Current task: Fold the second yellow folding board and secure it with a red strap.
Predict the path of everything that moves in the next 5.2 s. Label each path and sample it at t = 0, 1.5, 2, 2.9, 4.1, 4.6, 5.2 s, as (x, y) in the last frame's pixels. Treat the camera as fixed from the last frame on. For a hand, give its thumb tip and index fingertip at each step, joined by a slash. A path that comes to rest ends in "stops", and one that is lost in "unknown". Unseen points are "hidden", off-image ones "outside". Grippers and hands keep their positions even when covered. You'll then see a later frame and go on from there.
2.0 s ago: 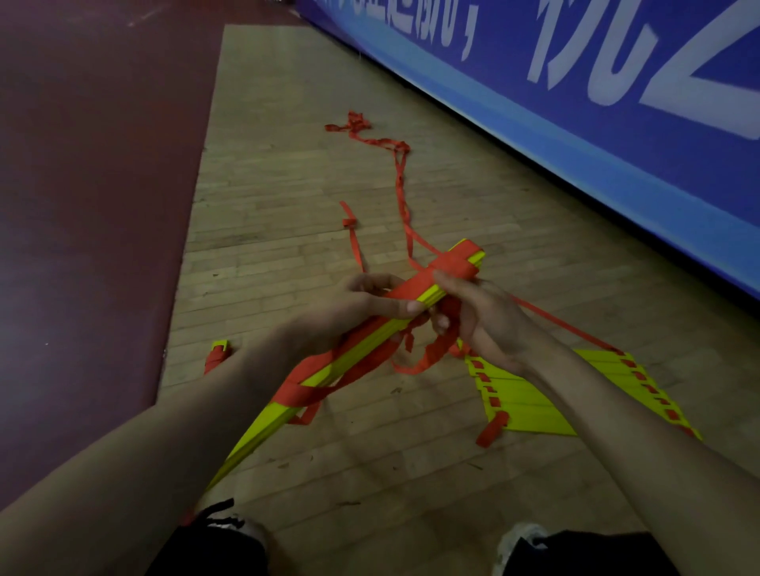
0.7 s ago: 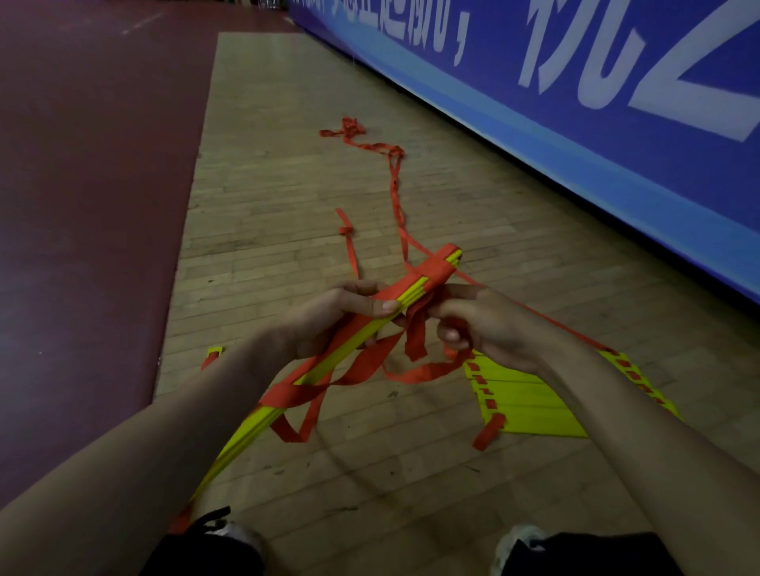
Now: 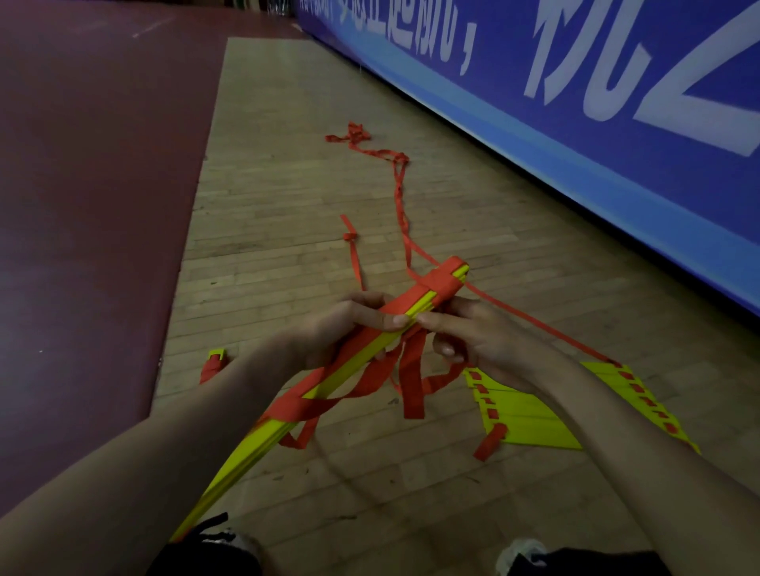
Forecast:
yellow folding board (stacked slats): (342, 362) (342, 361) (301, 364) (387, 371) (405, 331) (351, 358) (330, 353)
red strap: (413, 362) (426, 371) (429, 370) (459, 365) (475, 365) (468, 346) (459, 345)
left hand: (407, 323)/(414, 317) (403, 327)/(398, 302) (411, 320)/(428, 283) (365, 415)/(371, 376) (376, 312)/(365, 291) (408, 315)/(411, 330) (392, 299)/(391, 316)
right hand: (414, 321)/(408, 317) (422, 324)/(421, 340) (431, 286)/(420, 310) (484, 279)/(466, 301) (470, 271)/(469, 300) (448, 273)/(444, 303) (430, 313)/(435, 312)

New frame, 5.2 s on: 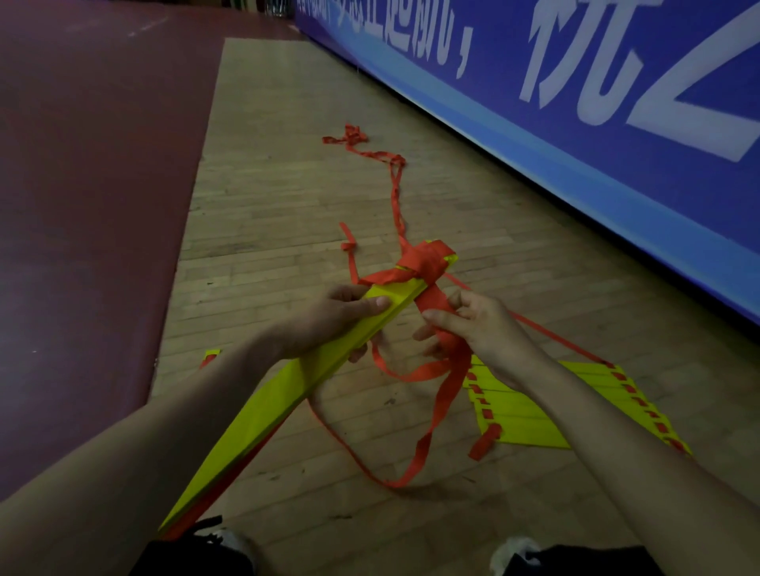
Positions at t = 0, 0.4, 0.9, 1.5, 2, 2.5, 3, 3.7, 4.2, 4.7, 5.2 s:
yellow folding board (stacked slats): (327, 353) (326, 354) (292, 346) (347, 349) (348, 353) (331, 344) (283, 354) (308, 350) (298, 348) (326, 332) (359, 333)
red strap: (454, 344) (453, 349) (444, 384) (465, 374) (469, 371) (453, 350) (446, 375) (458, 373) (462, 374) (456, 366) (462, 363)
left hand: (388, 299)/(387, 316) (386, 306)/(379, 312) (404, 314)/(410, 285) (383, 299)/(382, 341) (388, 327)/(393, 331) (374, 316)/(364, 314) (376, 313)/(381, 285) (383, 329)/(422, 301) (395, 339)/(429, 313) (395, 328)/(372, 259) unknown
right hand: (425, 314)/(430, 312) (415, 321)/(426, 337) (427, 282)/(418, 310) (436, 275)/(451, 310) (445, 268)/(454, 301) (427, 326)/(433, 334) (419, 294)/(430, 334) (452, 283)/(457, 314) (453, 278)/(453, 307) (449, 266)/(451, 288) (446, 271)/(443, 298)

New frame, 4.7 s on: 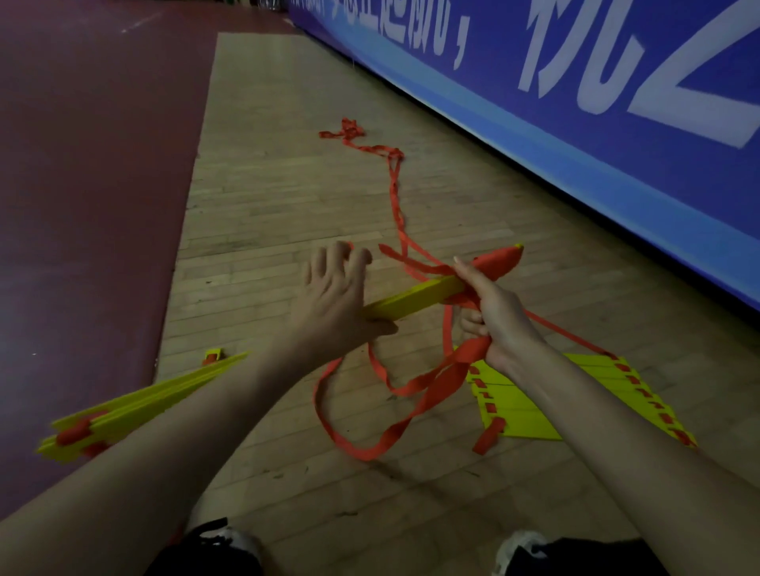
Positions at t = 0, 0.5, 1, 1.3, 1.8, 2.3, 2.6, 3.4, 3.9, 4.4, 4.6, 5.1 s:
yellow folding board (stacked slats): (327, 330) (361, 331) (345, 331) (346, 335) (323, 332) (355, 330) (369, 337) (355, 335) (336, 330) (389, 321) (380, 327) (368, 322)
red strap: (461, 362) (467, 359) (461, 345) (467, 357) (457, 358) (452, 368) (459, 366) (460, 357) (446, 380) (461, 356) (469, 354) (471, 339)
right hand: (451, 260)/(454, 283) (449, 265)/(446, 293) (439, 316)/(439, 319) (424, 320)/(423, 315) (428, 308)/(429, 318) (430, 279)/(438, 300) (433, 278)/(449, 304) (426, 332)/(429, 336) (417, 276)/(421, 322) (439, 266)/(455, 298) (450, 260)/(470, 294) (444, 305)/(444, 307)

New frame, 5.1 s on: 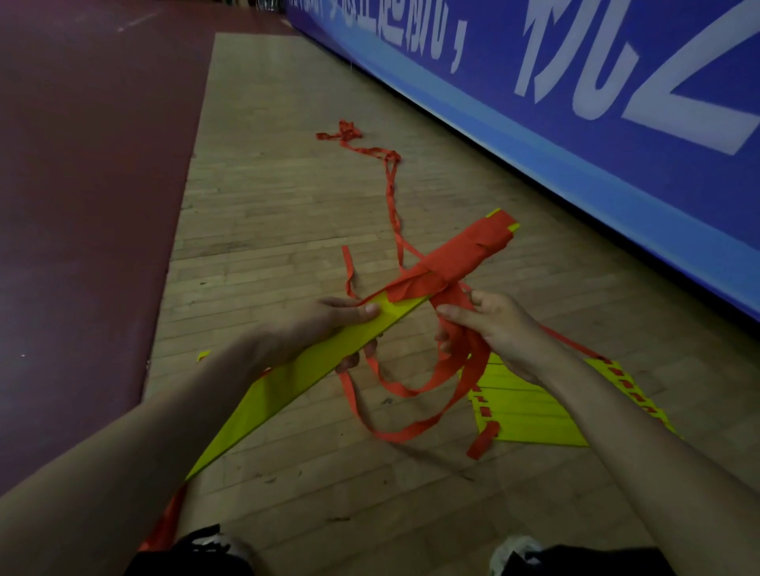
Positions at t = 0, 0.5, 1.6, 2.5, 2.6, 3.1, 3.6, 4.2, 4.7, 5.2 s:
yellow folding board (stacked slats): (362, 327) (362, 326) (403, 310) (413, 319) (421, 319) (444, 308) (424, 314) (418, 310) (436, 301) (414, 304)
red strap: (465, 344) (471, 353) (467, 361) (498, 386) (497, 393) (499, 374) (509, 357) (496, 379) (503, 365) (503, 353)
left hand: (381, 309)/(383, 331) (382, 297)/(399, 330) (419, 332)/(409, 320) (419, 327)/(415, 328) (422, 325)/(412, 318) (459, 325)/(431, 308) (429, 331)/(435, 330) (414, 311)/(424, 284) (440, 309)/(432, 312) (411, 323)/(425, 322)
right hand: (439, 309)/(438, 312) (433, 317)/(443, 327) (456, 272)/(467, 299) (460, 319)/(470, 339) (456, 306)/(466, 337) (482, 273)/(495, 297) (473, 293)/(471, 304) (466, 268)/(478, 310) (491, 262)/(503, 286) (465, 289)/(470, 297)

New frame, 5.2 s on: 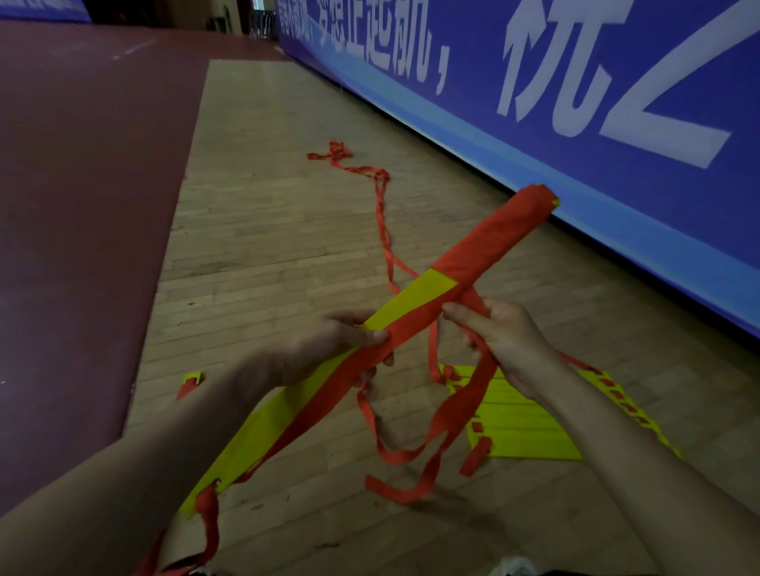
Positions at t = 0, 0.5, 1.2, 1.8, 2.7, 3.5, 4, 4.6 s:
yellow folding board (stacked slats): (392, 321) (392, 317) (424, 313) (407, 305) (414, 316) (418, 306) (395, 306) (422, 319)
red strap: (481, 368) (490, 377) (467, 386) (488, 377) (472, 396) (476, 377) (477, 357) (466, 392)
left hand: (389, 340)/(403, 338) (387, 335)/(394, 334) (423, 345)/(406, 300) (393, 335)/(406, 320) (398, 319)/(424, 282) (395, 341)/(398, 360) (392, 327)/(395, 340) (398, 333)/(409, 296)
right hand: (442, 304)/(447, 313) (442, 320)/(459, 341) (454, 289)/(473, 310) (450, 307)/(451, 319) (448, 285)/(455, 319) (443, 293)/(446, 303) (447, 309)/(435, 325) (436, 298)/(456, 334)

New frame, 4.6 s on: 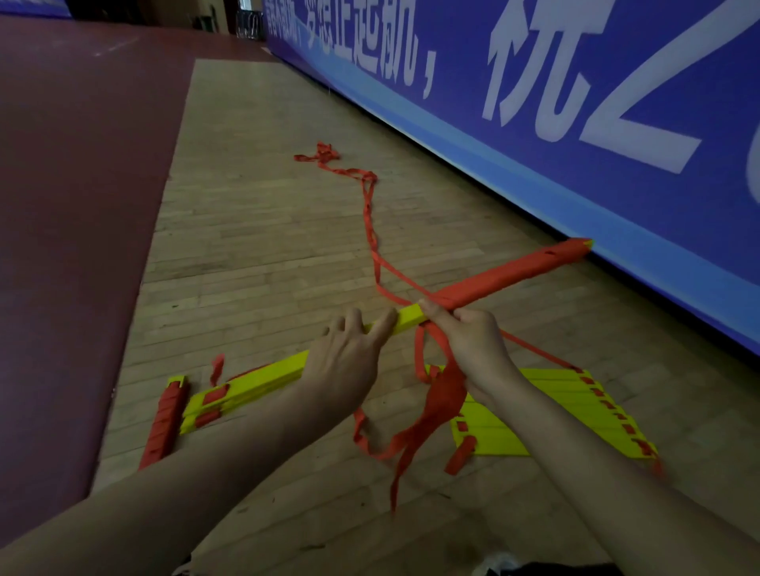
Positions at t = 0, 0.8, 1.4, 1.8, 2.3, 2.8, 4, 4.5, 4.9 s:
yellow folding board (stacked slats): (404, 318) (406, 301) (410, 307) (410, 303) (405, 312) (420, 303) (425, 304) (449, 277) (437, 287)
red strap: (446, 390) (465, 376) (455, 390) (449, 383) (433, 377) (440, 368) (446, 387) (467, 368) (475, 373)
left hand: (380, 333)/(391, 296) (384, 348)/(389, 346) (387, 324)/(393, 328) (398, 328)/(385, 297) (388, 345)/(390, 304) (409, 321)/(392, 322) (394, 322)/(381, 316) (415, 335)/(422, 341) (407, 344)/(415, 352)
right hand: (417, 298)/(436, 333) (430, 294)/(423, 293) (411, 291)/(422, 322) (418, 289)/(430, 324) (419, 287)/(424, 312) (420, 285)/(437, 314) (420, 274)/(428, 318) (440, 268)/(447, 296) (431, 284)/(449, 310)

